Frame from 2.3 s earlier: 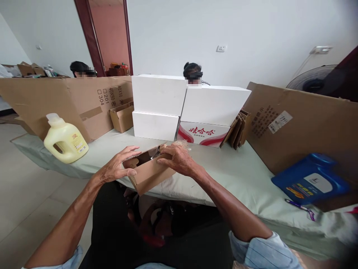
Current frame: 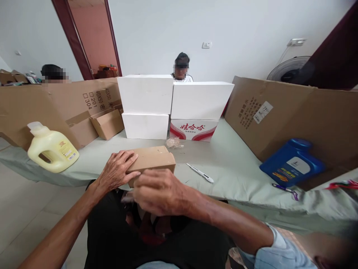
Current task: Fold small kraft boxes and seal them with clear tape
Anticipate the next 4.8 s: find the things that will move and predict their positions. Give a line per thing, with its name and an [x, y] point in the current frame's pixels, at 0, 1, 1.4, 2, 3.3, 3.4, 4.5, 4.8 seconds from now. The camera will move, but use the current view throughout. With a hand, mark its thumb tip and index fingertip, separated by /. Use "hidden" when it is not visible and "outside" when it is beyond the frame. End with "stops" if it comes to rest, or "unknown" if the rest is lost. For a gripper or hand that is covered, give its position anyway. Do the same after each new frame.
small kraft box: [151, 161] [148, 162] [149, 163] [150, 162] [148, 165] [147, 166] [146, 167] [143, 168]
strip of clear tape: [128, 198] [176, 139] [174, 139] hidden hidden hidden hidden hidden
left hand: [136, 169]/[138, 157] [136, 171]/[141, 155] [135, 171]/[141, 155] [136, 171]/[141, 155] [131, 168]/[132, 156] [130, 169]/[131, 156] [124, 169]/[127, 164] [120, 159]/[127, 155]
right hand: [140, 186]/[144, 193] [176, 140]/[177, 139] [175, 141]/[174, 138] [178, 133]/[176, 131] [181, 137]/[179, 137] [185, 135]/[182, 134] [167, 155]/[166, 150] [164, 172]/[166, 174]

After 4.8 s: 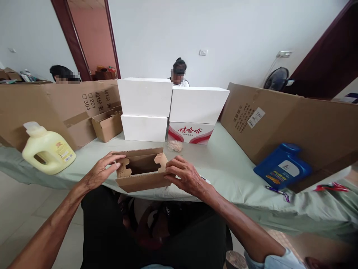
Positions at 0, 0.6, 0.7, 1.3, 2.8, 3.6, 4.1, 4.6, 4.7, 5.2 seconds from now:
small kraft box: [143, 170] [142, 172] [145, 171] [145, 165] [233, 132] [219, 130] [222, 133] [218, 132] stops
left hand: [120, 161]/[126, 157] [129, 172]/[133, 166] [123, 177]/[129, 163] [127, 161]/[110, 150] [135, 167]/[133, 165] unknown
right hand: [164, 174]/[166, 176] [159, 182]/[165, 181] [162, 178]/[165, 174] [168, 167]/[172, 157] [237, 148]/[234, 150] [220, 139]/[218, 141] [220, 140]/[221, 140] [212, 140]/[217, 144] [209, 142]/[214, 146] [194, 173]/[195, 170]

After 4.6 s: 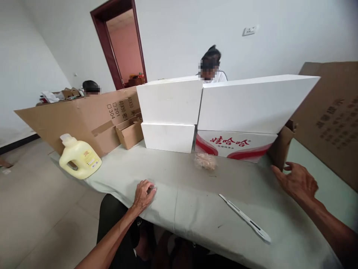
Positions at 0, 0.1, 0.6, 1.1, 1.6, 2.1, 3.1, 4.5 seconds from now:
small kraft box: [130, 134] [130, 134] [130, 134] [133, 135] [123, 158] [158, 185] [178, 202] [168, 188]
white utility knife: [246, 218] [246, 218] [246, 218] [246, 218] [246, 218] [246, 218] [246, 218] [244, 200]
strip of clear tape: hidden hidden hidden hidden hidden hidden [184, 221] [164, 188]
left hand: [155, 188]/[155, 189] [154, 188]/[154, 186] [129, 145]/[121, 134] [126, 136]/[125, 137] [107, 163]/[105, 166] [129, 196]/[127, 199] [147, 231]/[148, 196] [141, 214]/[131, 193]
right hand: [271, 161]/[281, 168] [265, 165]/[275, 173] [235, 215]/[238, 208] [243, 217]/[242, 212] [232, 206]/[232, 198] [188, 218]/[193, 185] [209, 205]/[200, 215] [248, 207]/[245, 209]

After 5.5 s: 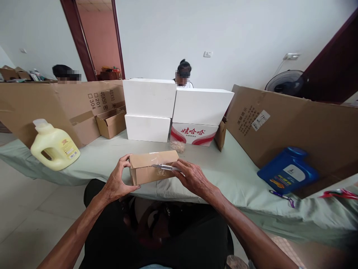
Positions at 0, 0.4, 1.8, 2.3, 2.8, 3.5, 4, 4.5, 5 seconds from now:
white utility knife: [166, 167] [168, 166] [181, 157] [191, 172] [202, 177] stops
strip of clear tape: [156, 162] [156, 162] [154, 161] [155, 161] [155, 165] [158, 176] [156, 175] [155, 169] [149, 161]
left hand: [137, 183]/[131, 167] [136, 183]/[130, 167] [137, 182]/[130, 163] [136, 183]/[130, 167] [136, 185]/[132, 171] [135, 188]/[135, 164] [134, 189]/[134, 162] [131, 182]/[133, 162] [147, 158]/[148, 159]
right hand: [173, 169]/[169, 169] [172, 166]/[171, 168] [190, 154]/[188, 160] [196, 173]/[194, 173] [165, 175]/[167, 168] [164, 174]/[168, 158] [159, 176]/[161, 166] [161, 164]/[159, 164] [156, 157]/[153, 159]

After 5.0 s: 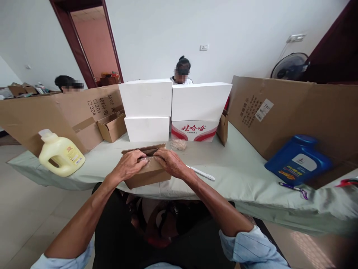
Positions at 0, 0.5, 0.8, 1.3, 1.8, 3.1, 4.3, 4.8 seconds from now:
small kraft box: [147, 169] [148, 167] [146, 168] [148, 175] [148, 177] [145, 185] [152, 187] [152, 187]
strip of clear tape: [149, 161] [150, 161] [135, 149] [147, 158] [151, 163] [133, 142] [163, 154] [161, 157]
left hand: [146, 159]/[147, 160] [149, 158]/[150, 164] [136, 145]/[135, 148] [146, 164]/[148, 161] [148, 167]/[147, 171] [137, 143]/[131, 144] [157, 153]/[152, 151] [162, 158]/[158, 157]
right hand: [156, 157]/[153, 159] [158, 154]/[154, 157] [157, 157]/[153, 145] [159, 169]/[155, 162] [160, 172]/[156, 165] [160, 182]/[156, 177] [172, 152]/[173, 156] [162, 154]/[160, 156]

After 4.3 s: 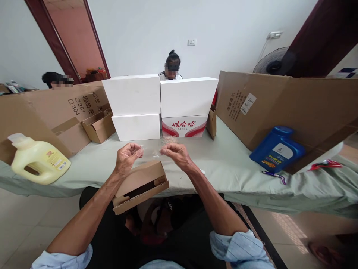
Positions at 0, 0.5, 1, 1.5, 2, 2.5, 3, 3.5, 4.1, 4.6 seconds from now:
small kraft box: [141, 187] [141, 187] [141, 187] [140, 185] [135, 168] [137, 183] [143, 181] [138, 160] stops
crumpled ball of clear tape: [169, 140] [169, 140] [169, 140] [169, 140] [169, 140] [171, 140] [172, 139] [174, 133] [172, 129] [176, 127]
strip of clear tape: [151, 152] [149, 155] [147, 156] [172, 138] [171, 135] hidden hidden hidden hidden hidden
left hand: [145, 151]/[140, 150] [151, 156]/[147, 155] [150, 157]/[147, 156] [155, 180]/[160, 160] [148, 157]/[154, 151] [147, 178]/[164, 159] [151, 163]/[162, 160] [160, 158]/[166, 150] [171, 129]/[167, 126] [174, 131]/[171, 117]
right hand: [160, 149]/[162, 153] [151, 152]/[148, 155] [147, 156]/[144, 158] [172, 136]/[170, 138] [172, 136]/[170, 137] [172, 145]/[167, 143] [174, 144]/[170, 141] [175, 141]/[171, 138] [170, 137]/[168, 131] [177, 122]/[178, 130]

